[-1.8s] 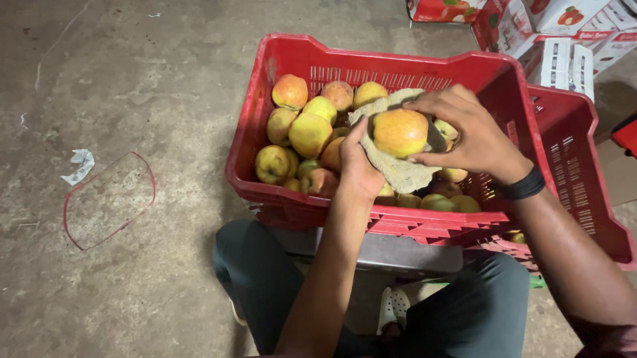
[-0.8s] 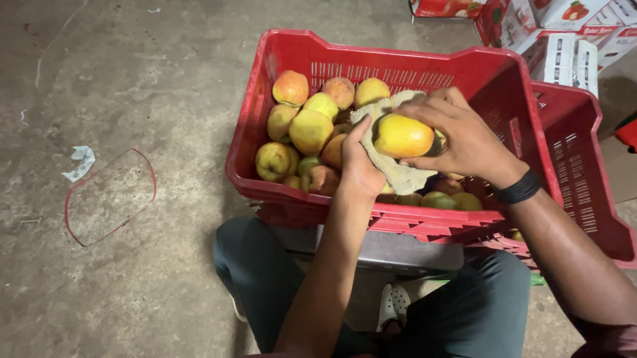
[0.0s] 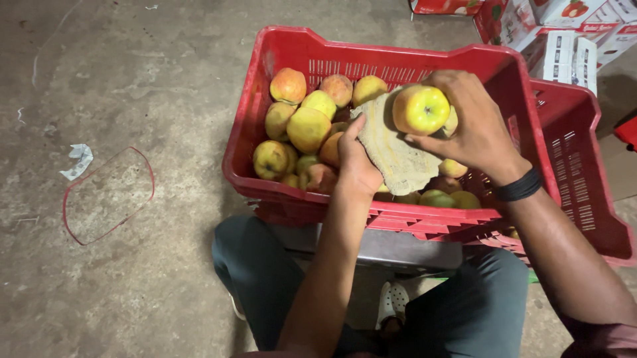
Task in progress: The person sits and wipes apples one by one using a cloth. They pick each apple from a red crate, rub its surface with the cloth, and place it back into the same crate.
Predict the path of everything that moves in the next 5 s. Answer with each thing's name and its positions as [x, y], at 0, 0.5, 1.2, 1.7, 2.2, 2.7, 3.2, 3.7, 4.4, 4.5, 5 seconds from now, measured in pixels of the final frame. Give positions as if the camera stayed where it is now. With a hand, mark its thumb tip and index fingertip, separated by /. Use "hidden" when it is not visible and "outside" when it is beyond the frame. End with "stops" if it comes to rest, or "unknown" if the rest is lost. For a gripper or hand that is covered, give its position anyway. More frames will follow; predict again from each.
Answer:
beige wiping cloth: [394, 149] [384, 149] [393, 132] [390, 135] [392, 130] [389, 138] [394, 165] [391, 154] [388, 159] [387, 160] [383, 150]
yellow apple with orange blush: [421, 109] [414, 125] [498, 192] [538, 224] [538, 224] [538, 224] hidden hidden hidden hidden hidden
red and yellow apple: hidden hidden [431, 130] [431, 130] [423, 106] [415, 81] [384, 132] [378, 118] [392, 127] [392, 130] [390, 115]
left hand: [362, 115]/[388, 107] [356, 115]/[381, 103] [350, 117]/[373, 104] [351, 116]/[376, 102] [360, 112]/[382, 102] [361, 111]/[382, 106] [351, 111]/[379, 103] [354, 108]/[372, 96] [348, 119]/[373, 104] stops
right hand: [411, 140]/[426, 84] [420, 152]/[423, 90] [533, 192]/[530, 189] [545, 99]/[556, 91] [424, 151]/[413, 136] [424, 98]/[415, 57] [400, 157]/[375, 110] [398, 137]/[382, 89] [405, 149]/[381, 96] [408, 157]/[381, 108] [399, 140]/[390, 84]

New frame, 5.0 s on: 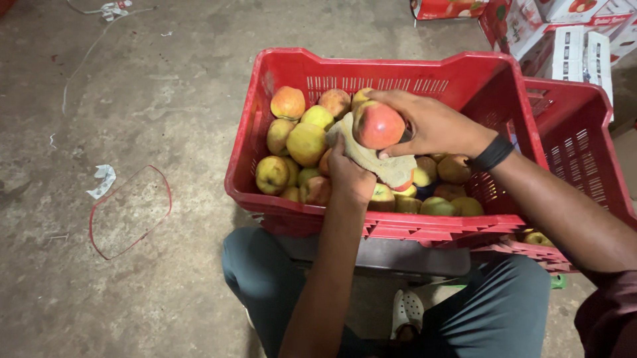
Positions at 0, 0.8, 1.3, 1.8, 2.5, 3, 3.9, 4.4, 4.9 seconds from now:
beige wiping cloth: [376, 159] [374, 156] [379, 162] [362, 135] [368, 162] [371, 153] [376, 156] [372, 144] [384, 173]
red and yellow apple: [379, 125] [381, 125] [379, 131] [385, 152] [382, 139] [387, 125] [380, 126] [393, 113] [375, 144]
right hand: [383, 150]/[371, 97] [374, 151]/[368, 101] [381, 115]/[377, 94] [378, 166]/[363, 142] [391, 161]/[365, 116] [390, 137]/[376, 97] [389, 142]/[379, 111] [391, 123]/[386, 86] [382, 165]/[360, 118]

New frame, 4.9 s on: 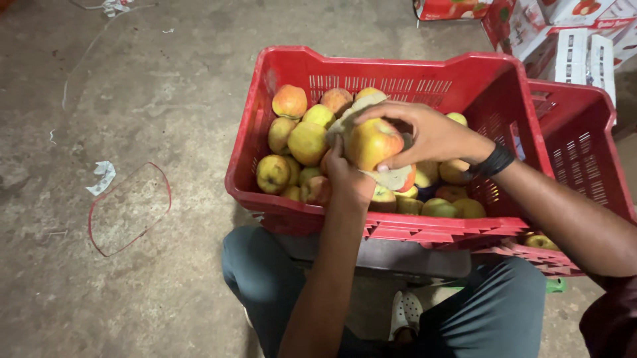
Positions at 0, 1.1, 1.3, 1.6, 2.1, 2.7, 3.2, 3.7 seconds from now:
beige wiping cloth: [384, 174] [373, 151] [372, 158] [382, 164] [354, 100] [365, 148] [361, 156] [388, 170]
red and yellow apple: [375, 144] [384, 119] [382, 126] [370, 133] [364, 147] [380, 121] [370, 128] [368, 119]
left hand: [336, 133]/[359, 117] [334, 135]/[352, 117] [335, 134]/[353, 115] [333, 134]/[353, 114] [328, 133]/[350, 116] [329, 132]/[347, 115] [329, 132]/[345, 115] [338, 129]/[357, 110]
right hand: [383, 166]/[361, 119] [386, 135]/[377, 93] [389, 153]/[369, 105] [386, 140]/[365, 105] [384, 168]/[362, 123] [386, 136]/[371, 94] [376, 151]/[361, 93] [373, 149]/[364, 95]

